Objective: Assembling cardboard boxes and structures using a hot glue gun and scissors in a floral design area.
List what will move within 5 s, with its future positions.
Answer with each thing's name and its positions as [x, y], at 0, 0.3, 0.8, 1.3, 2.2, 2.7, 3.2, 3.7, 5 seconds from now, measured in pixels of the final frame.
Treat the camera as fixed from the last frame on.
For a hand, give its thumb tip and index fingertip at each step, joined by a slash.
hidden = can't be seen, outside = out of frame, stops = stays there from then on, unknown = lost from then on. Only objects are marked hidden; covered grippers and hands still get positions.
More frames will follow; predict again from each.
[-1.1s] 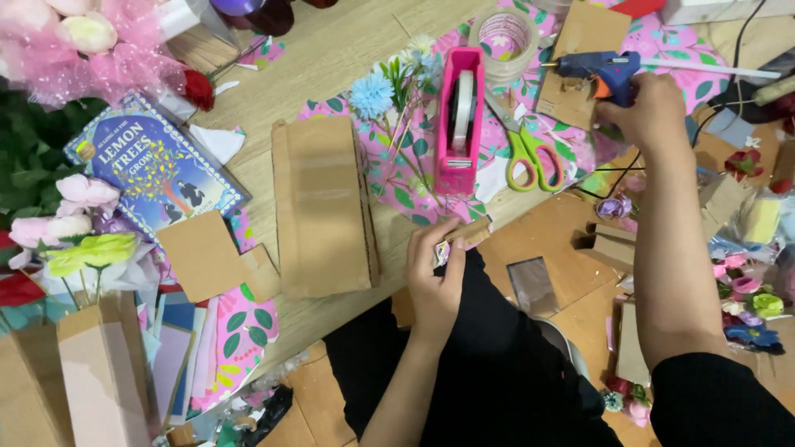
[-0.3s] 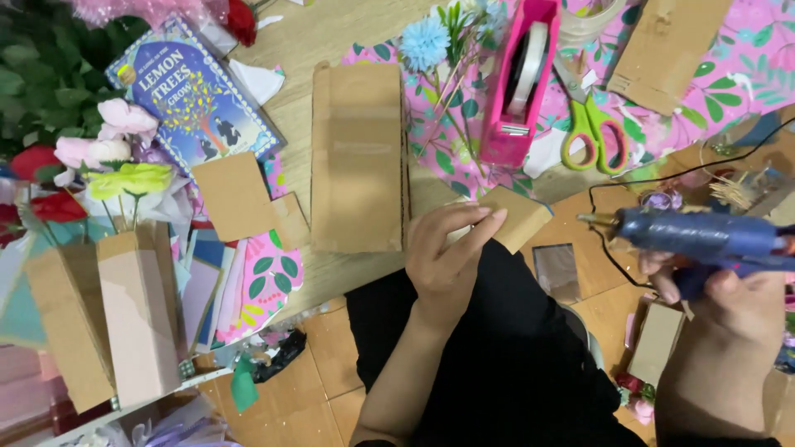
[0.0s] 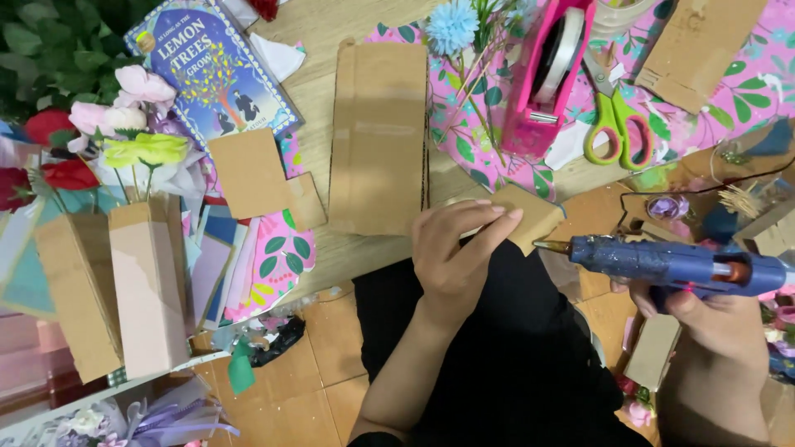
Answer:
blue hot glue gun: [665, 266] [650, 266] [651, 261] [656, 258] [708, 232] [721, 257] [720, 262] [713, 262] [789, 208]
small folded cardboard piece: [529, 216] [522, 217] [509, 214] [511, 215] [515, 198] [561, 193] [563, 188] [557, 185] [519, 192]
left hand: [513, 223]/[516, 214] [503, 223]/[510, 212] [494, 218]/[500, 210] [494, 218]/[501, 212] [502, 215]/[499, 204] [544, 214]/[549, 209] [551, 212]/[561, 207] [544, 207]/[560, 202] [509, 213]/[513, 205]
right hand: [677, 299]/[634, 273] [650, 298]/[633, 291] [653, 296]/[632, 278] [657, 288]/[635, 274] [722, 260]/[675, 241] [747, 300]/[704, 227] [734, 297]/[693, 257] [724, 291]/[675, 251] [786, 263]/[768, 224]

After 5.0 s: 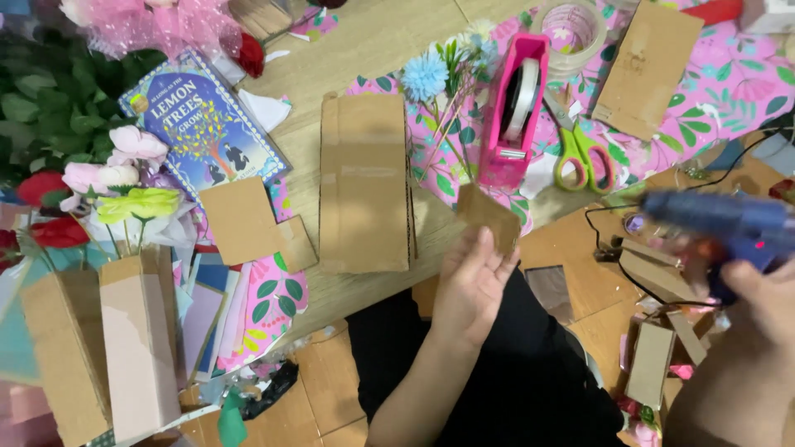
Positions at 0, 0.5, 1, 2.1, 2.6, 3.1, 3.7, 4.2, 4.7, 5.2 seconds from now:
small folded cardboard piece: [489, 219] [312, 318] [347, 306] [371, 270] [379, 267] hidden hidden hidden hidden hidden
long brown cardboard box: [365, 183] [365, 183] [365, 183] [352, 167] [356, 173] [360, 175] [357, 184] [361, 174] stops
left hand: [481, 238]/[485, 231] [301, 301]/[299, 297] [326, 296]/[325, 301] [354, 269]/[351, 267] [361, 257]/[359, 265] [362, 253]/[361, 268] [352, 257]/[359, 269] [359, 257]/[363, 266] [331, 271]/[341, 287] [325, 269]/[336, 282]

